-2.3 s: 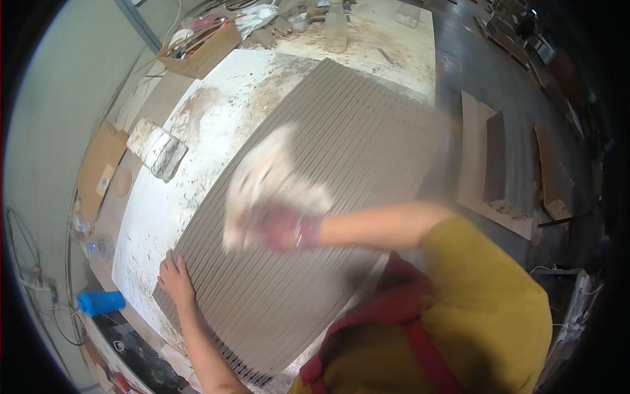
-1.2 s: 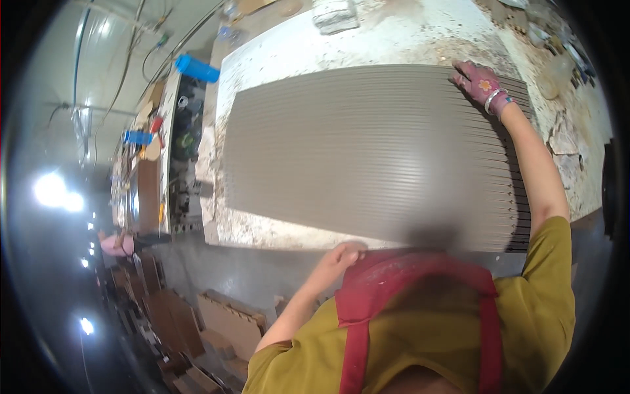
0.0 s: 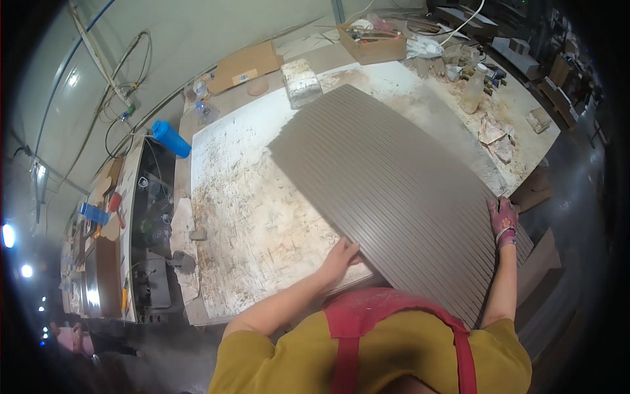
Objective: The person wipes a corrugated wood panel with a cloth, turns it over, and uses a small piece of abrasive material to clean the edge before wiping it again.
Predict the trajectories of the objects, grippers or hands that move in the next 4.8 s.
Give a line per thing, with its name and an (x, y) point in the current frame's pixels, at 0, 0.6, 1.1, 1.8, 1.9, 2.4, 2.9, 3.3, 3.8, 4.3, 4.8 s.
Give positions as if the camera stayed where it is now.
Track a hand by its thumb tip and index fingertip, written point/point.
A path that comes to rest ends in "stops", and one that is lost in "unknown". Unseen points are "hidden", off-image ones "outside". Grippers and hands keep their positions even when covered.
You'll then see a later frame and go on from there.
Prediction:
ribbed panel of grey-brown wood slats: (399, 197) (427, 205) (418, 232) (362, 187) (361, 193) (361, 176) (360, 178) (364, 185) (346, 160) (346, 162) (351, 147)
left hand: (356, 243)/(356, 248) (368, 174)/(371, 180) (350, 199)/(351, 195) (283, 175)/(262, 173) (286, 179)/(263, 176) (282, 179)/(267, 185) (321, 143)/(305, 150) (356, 129)/(341, 130) (346, 106)/(334, 103) (265, 136)/(256, 132) (266, 132)/(257, 127)
right hand: (491, 202)/(500, 200) (499, 221)/(506, 223) (481, 244)/(491, 249) (385, 287)/(373, 282) (395, 282)/(378, 285) (423, 200)/(412, 217) (432, 193)/(418, 209) (428, 212)/(415, 234) (384, 199)/(373, 216) (389, 106)/(386, 91) (408, 89)/(409, 74)

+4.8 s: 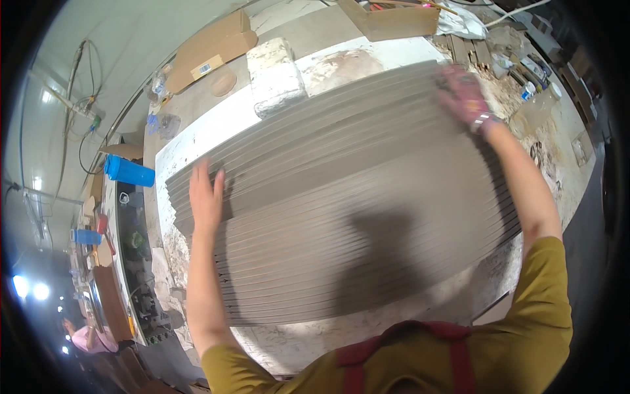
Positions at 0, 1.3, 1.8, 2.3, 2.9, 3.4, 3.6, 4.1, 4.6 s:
ribbed panel of grey-brown wood slats: (349, 202) (329, 226) (339, 239) (392, 242) (406, 237) (404, 228) (404, 227) (387, 232) (338, 241)
left hand: (224, 176)/(212, 165) (206, 281)/(198, 280) (201, 275)/(187, 268) (226, 347)/(220, 342) (213, 332)/(210, 333) (198, 326)/(200, 321) (192, 326)/(196, 319) (207, 325)/(206, 316) (190, 309)/(197, 299)
right hand: (444, 94)/(446, 68) (519, 157)/(520, 146) (511, 156)/(516, 138) (526, 240)/(530, 229) (539, 216)/(536, 214) (536, 213)/(530, 213) (540, 208)/(533, 206) (525, 198)/(520, 192) (530, 149)/(523, 142)

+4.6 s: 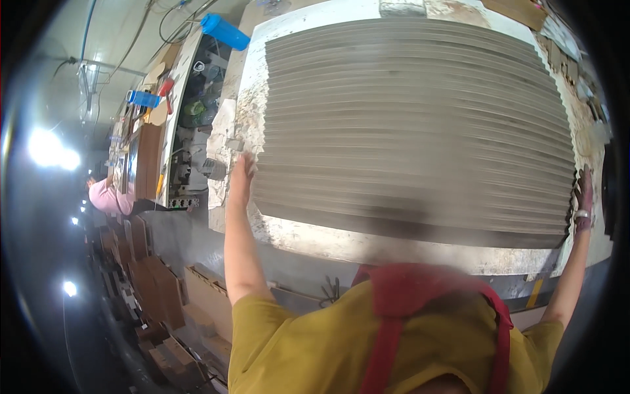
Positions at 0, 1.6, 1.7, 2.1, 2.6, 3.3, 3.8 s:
ribbed panel of grey-brown wood slats: (418, 133) (420, 115) (417, 110) (458, 95) (455, 92) (396, 124) (239, 147)
left hand: (242, 157)/(250, 154) (281, 68)/(272, 60) (266, 75)/(260, 63) (271, 47)/(269, 49) (283, 51)/(270, 40) (280, 168)/(276, 157) (201, 165)/(202, 168)
right hand: (584, 174)/(581, 167) (566, 135)/(574, 133) (560, 131)/(563, 132) (563, 135)/(573, 137) (562, 129)/(571, 133) (516, 81)/(517, 63) (237, 143)/(234, 126)

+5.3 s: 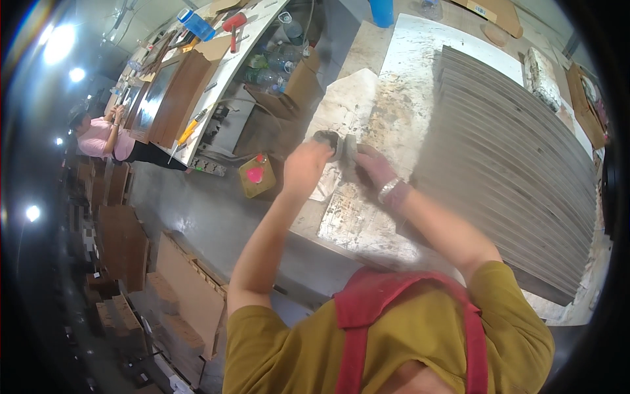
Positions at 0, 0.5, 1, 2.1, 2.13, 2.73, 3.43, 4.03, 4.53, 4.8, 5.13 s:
small grey abrasive pad: (348, 151) (358, 163) (353, 160) (350, 166) (350, 166) (345, 166) (346, 166) (356, 161) (365, 157) stops
thin metal spatula: (332, 150) (343, 167) (340, 162) (340, 155) (340, 155) (312, 147) (332, 165) (308, 162) (307, 122) (322, 123) (332, 130)
left hand: (329, 152)/(327, 150) (333, 172)/(331, 171) (334, 169)/(330, 168) (328, 155)/(325, 153) (328, 155)/(324, 153) (287, 144)/(290, 149) (315, 194)/(317, 185) (294, 170)/(296, 172) (286, 120)/(285, 127) (305, 119)/(303, 126) (306, 170)/(302, 133)
right hand: (353, 153)/(348, 148) (365, 167)/(361, 158) (360, 166)/(356, 159) (354, 168)/(350, 166) (355, 167)/(350, 166) (352, 162)/(345, 164) (354, 150)/(334, 156) (373, 151)/(356, 157) (381, 151)/(364, 155) stops

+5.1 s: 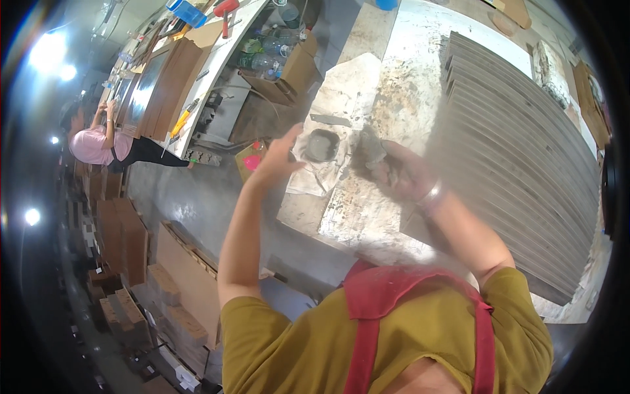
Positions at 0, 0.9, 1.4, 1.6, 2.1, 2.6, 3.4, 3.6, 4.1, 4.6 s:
small grey abrasive pad: (370, 147) (327, 155) (322, 152) (320, 149) (314, 151) (315, 148) (318, 150) (321, 150) (324, 149) (326, 150)
small cup of grey paste: (319, 146) (292, 147) (293, 144) (300, 142) (304, 143) (309, 141) (315, 141) (316, 139) (318, 134) (320, 135)
left hand: (304, 164)/(299, 124) (279, 158)/(282, 131) (276, 156)/(284, 127) (280, 155)/(289, 124) (281, 157)/(295, 124) (279, 156)/(298, 123) (281, 156)/(305, 123) (283, 154)/(308, 121) (289, 147)/(307, 116) (285, 152)/(308, 116)
right hand: (384, 144)/(371, 148) (341, 152)/(330, 153) (330, 161)/(322, 158) (322, 172)/(315, 163) (317, 182)/(313, 165) (315, 175)/(309, 156) (330, 159)/(317, 150) (331, 156)/(318, 151) (333, 154)/(322, 151) (337, 155)/(327, 151)

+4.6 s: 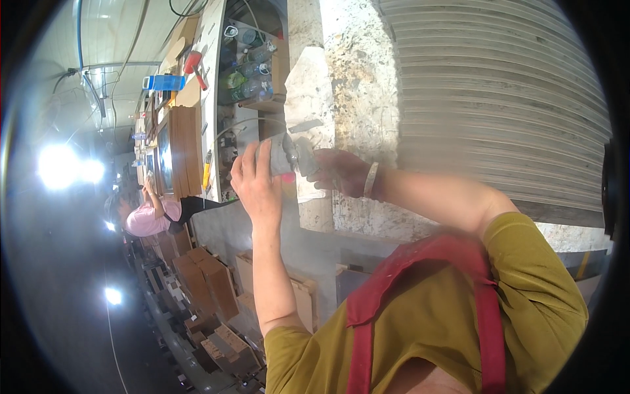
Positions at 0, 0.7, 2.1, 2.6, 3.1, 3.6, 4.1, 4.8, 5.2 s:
small grey abrasive pad: (305, 158) (305, 155) (334, 119) (338, 108) (315, 129) (308, 138) (304, 143) stops
small cup of grey paste: (282, 155) (275, 163) (303, 164) stops
thin metal spatula: (306, 126) (306, 126) (305, 126) (288, 121) (292, 145) (298, 160) (297, 161) (295, 156) (289, 161)
left hand: (269, 176)/(266, 143) (289, 175)/(258, 157) (296, 133)/(292, 123) (287, 134)/(287, 132) (282, 155)/(285, 153) (284, 164)/(287, 165) (289, 166)/(291, 165) (298, 163)/(292, 158) (289, 171)/(286, 164)
right hand: (317, 157)/(307, 157) (314, 155)/(303, 160) (349, 116)/(334, 124) (353, 103)/(341, 113) (334, 122)/(318, 133) (324, 128)/(308, 139) (320, 132)/(309, 140) (312, 130)/(302, 142) (310, 128)/(297, 142)

